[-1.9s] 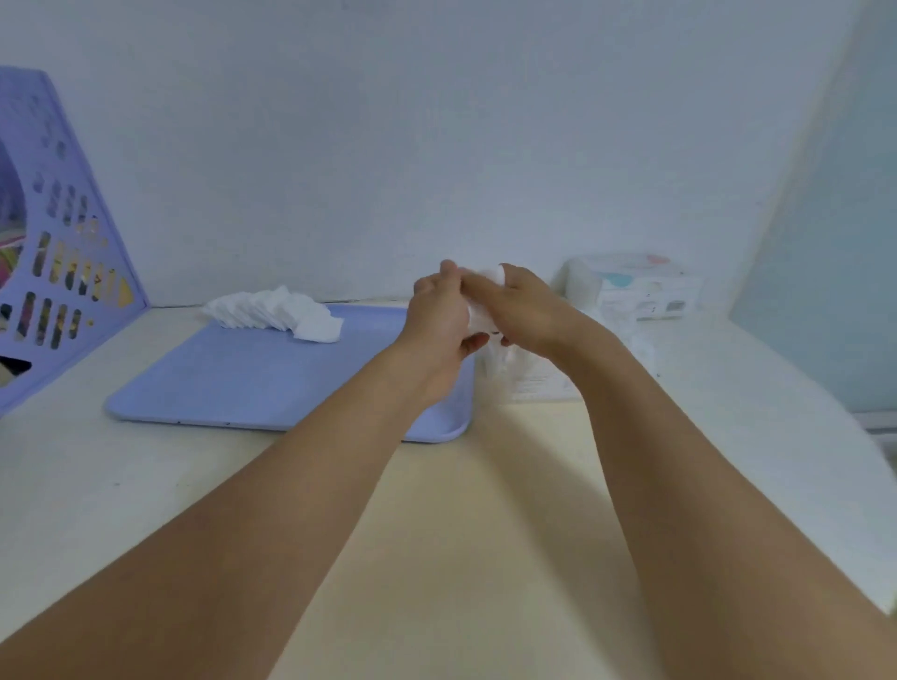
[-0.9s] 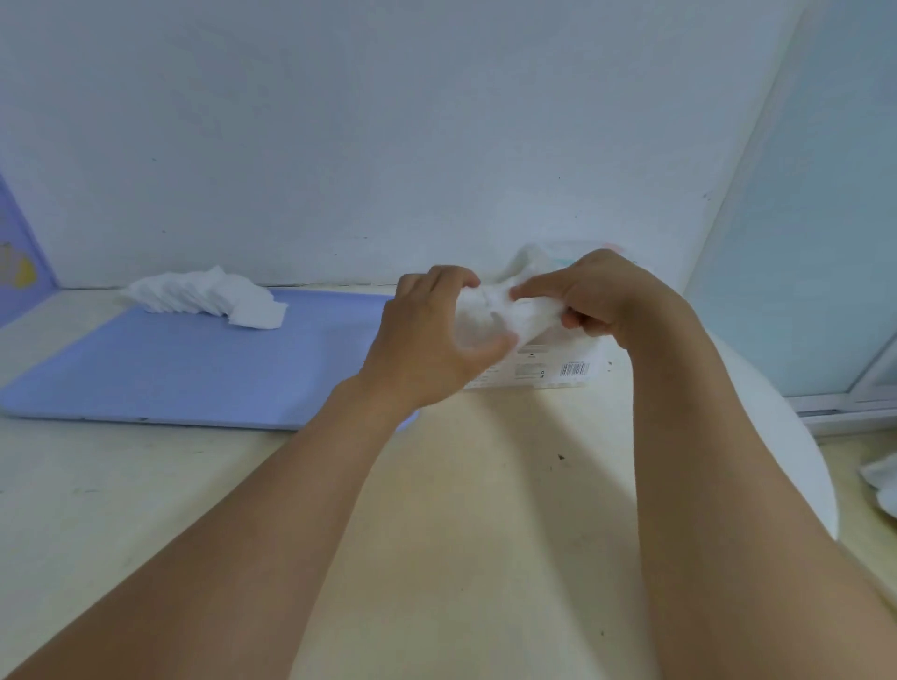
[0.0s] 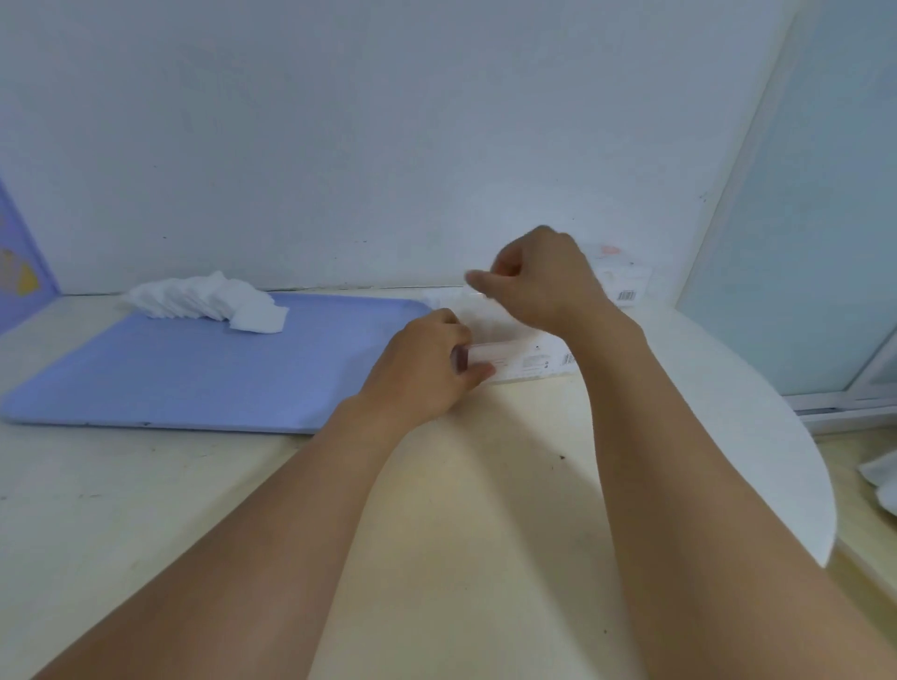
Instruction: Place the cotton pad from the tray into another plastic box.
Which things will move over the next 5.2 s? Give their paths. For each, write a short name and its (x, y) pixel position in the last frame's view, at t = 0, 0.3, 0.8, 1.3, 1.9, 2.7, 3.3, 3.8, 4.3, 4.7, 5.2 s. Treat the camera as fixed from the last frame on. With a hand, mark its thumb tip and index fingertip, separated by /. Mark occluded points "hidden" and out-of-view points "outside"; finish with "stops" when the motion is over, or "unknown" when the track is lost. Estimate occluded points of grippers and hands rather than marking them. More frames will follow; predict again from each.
stack of white cotton pads: (238, 303) (238, 303) (238, 303) (238, 303) (231, 323) (251, 358) (234, 330) (213, 321) (91, 319) (66, 324) (132, 320)
clear plastic cotton pad box with lid: (514, 344) (509, 348) (540, 321) stops
left hand: (489, 365)/(459, 369) (486, 363)/(456, 368) (322, 385)/(297, 386) (244, 389)/(196, 426) (133, 346)/(124, 339) (191, 323)/(181, 321) (189, 330)/(204, 320) (155, 306)/(195, 309) (24, 281)/(20, 290) (29, 301)/(20, 309) (65, 305)/(75, 307)
right hand: (471, 278)/(499, 301) (458, 267)/(489, 304) (324, 369)/(353, 385) (226, 348)/(233, 314) (220, 347)/(197, 322) (216, 366)/(195, 353) (184, 316)/(175, 290) (171, 285)/(159, 250) (181, 303)/(196, 289) (137, 352)/(166, 313) (192, 318)/(188, 289)

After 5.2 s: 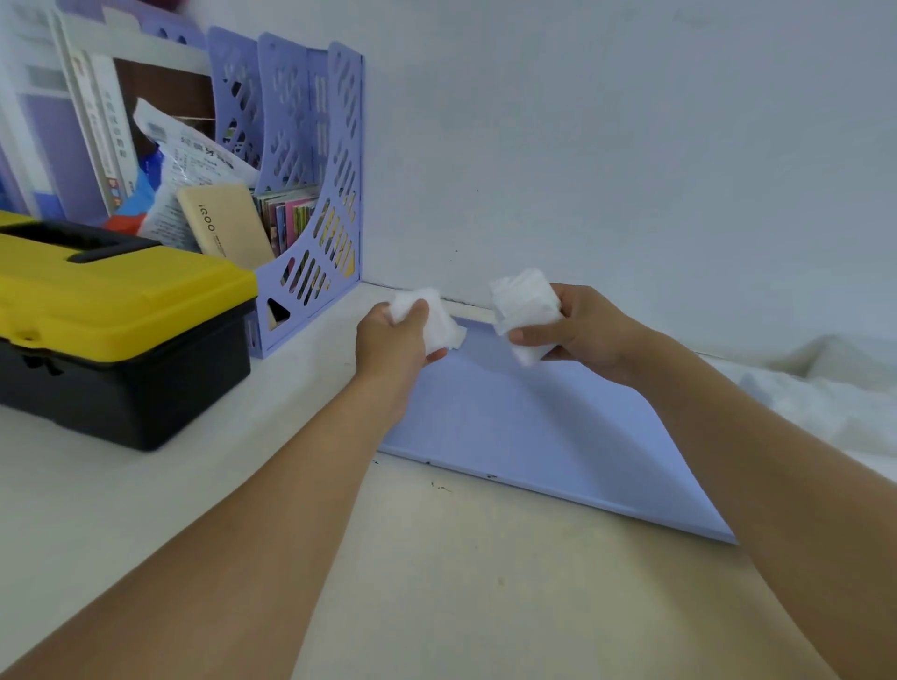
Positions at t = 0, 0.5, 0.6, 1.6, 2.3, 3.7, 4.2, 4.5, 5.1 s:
stack of white cotton pads: (429, 320) (741, 391) (773, 411) (784, 440) (782, 419) (736, 411) (746, 418) (724, 412) (733, 425)
left hand: (418, 302)/(419, 304) (678, 365)/(674, 351) (705, 375)/(702, 360) (726, 391)/(748, 407) (715, 426)/(736, 398) (695, 391)/(701, 388) (690, 410)/(720, 407) (701, 400)/(719, 403) (710, 429)/(737, 408)
right hand: (513, 339)/(507, 309) (767, 426)/(757, 373) (785, 449)/(775, 397) (775, 441)/(756, 407) (786, 421)/(747, 384) (732, 421)/(741, 361) (727, 399)/(733, 361) (744, 370)/(748, 326) (853, 316)/(732, 318)

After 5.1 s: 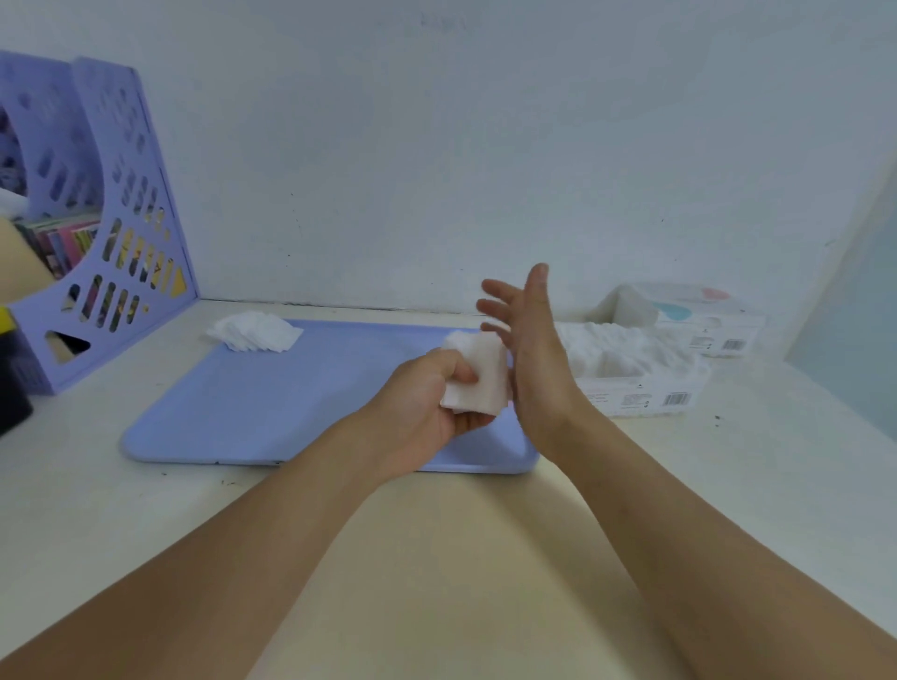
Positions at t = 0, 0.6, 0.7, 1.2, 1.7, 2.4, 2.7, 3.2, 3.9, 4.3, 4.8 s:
stack of white cotton pads: (476, 373) (474, 352) (469, 357) (556, 337) (569, 322) (601, 362) hidden hidden hidden hidden hidden
stack of white cotton pads: (255, 332) (255, 332) (255, 332) (255, 332) (255, 332) (255, 332) (255, 332) (255, 332) (255, 332) (254, 328) (289, 312)
clear plastic cotton pad box with lid: (625, 370) (625, 370) (625, 370) (625, 370) (625, 370) (617, 382) (602, 381) (601, 371) (626, 361) stops
left hand: (469, 380)/(496, 359) (472, 388)/(451, 327) (467, 376)/(458, 324) (543, 323)/(538, 295) (555, 306)/(541, 281) (595, 395)/(569, 394) (590, 382)/(567, 376) (572, 375)/(562, 368) (275, 294)/(259, 294) (232, 303)/(216, 302) (314, 334)/(306, 308)
right hand: (538, 267)/(479, 283) (453, 342)/(464, 309) (462, 320)/(465, 330) (562, 328)/(558, 319) (560, 288)/(552, 297) (597, 342)/(617, 349) (583, 375)/(615, 353) (554, 315)/(571, 341) (366, 335)/(360, 344) (292, 337)/(275, 338) (326, 342)/(292, 343)

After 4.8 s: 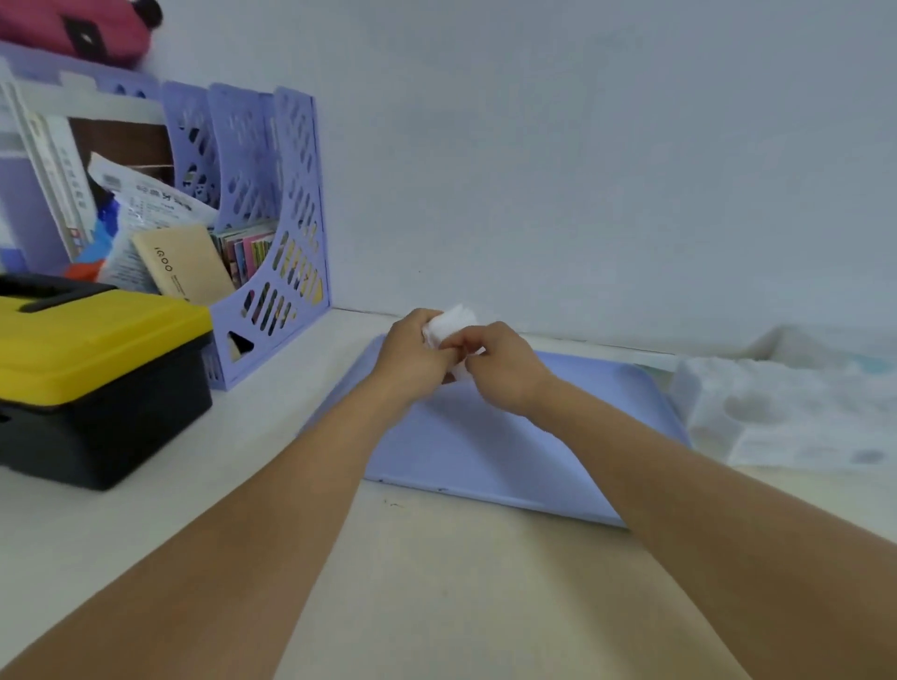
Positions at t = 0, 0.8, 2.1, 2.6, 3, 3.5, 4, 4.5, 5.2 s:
stack of white cotton pads: (451, 331) (683, 393) (677, 387) (675, 376) (679, 383) (679, 384) (682, 365) (666, 392) (821, 344)
left hand: (463, 354)/(455, 327) (640, 386)/(633, 375) (642, 377)/(636, 369) (623, 371)/(625, 370) (647, 371)/(648, 371) (619, 378)/(641, 367) (602, 377)/(603, 358) (638, 363)/(646, 373) (712, 397)/(687, 319)
right hand: (478, 363)/(443, 362) (677, 390)/(677, 379) (684, 379)/(697, 377) (701, 360)/(714, 367) (681, 371)/(685, 362) (679, 375)/(701, 395) (733, 332)/(733, 337) (664, 380)/(663, 380) (785, 339)/(798, 361)

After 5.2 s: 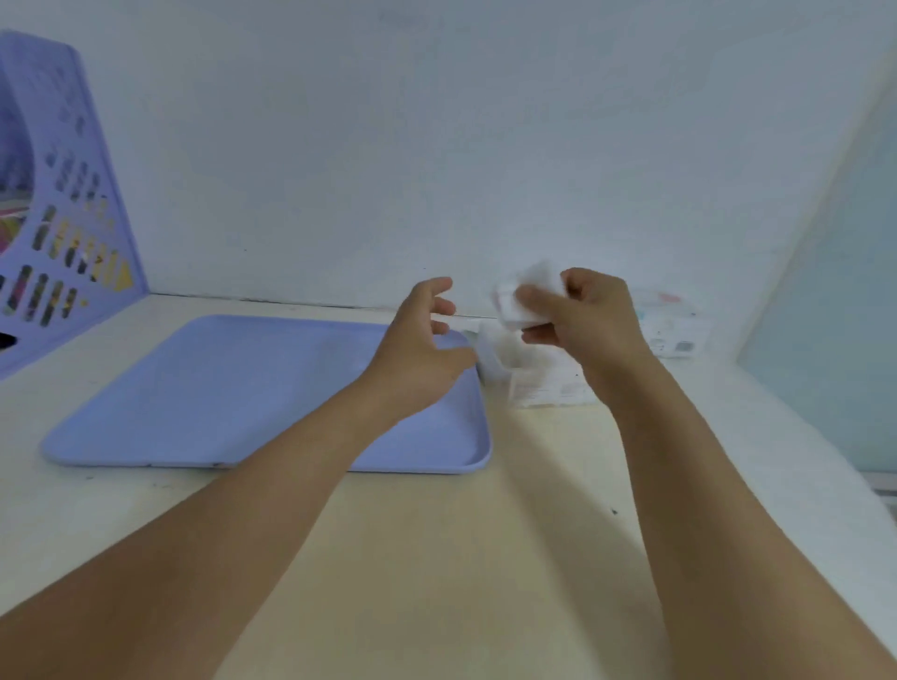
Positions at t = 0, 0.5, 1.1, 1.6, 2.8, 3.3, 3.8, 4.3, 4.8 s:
left hand: (472, 351)/(455, 284) (527, 395)/(515, 361) (526, 402)/(522, 351) (531, 407)/(511, 342) (523, 385)/(509, 335) (539, 337)/(523, 313) (474, 317)/(469, 314) (472, 273)/(512, 303) (503, 336)/(517, 319)
right hand: (521, 296)/(537, 314) (509, 356)/(544, 349) (557, 322)/(548, 314) (523, 335)/(522, 363) (549, 320)/(578, 351) (557, 340)/(566, 336) (601, 346)/(585, 340) (639, 314)/(589, 318) (564, 359)/(558, 331)

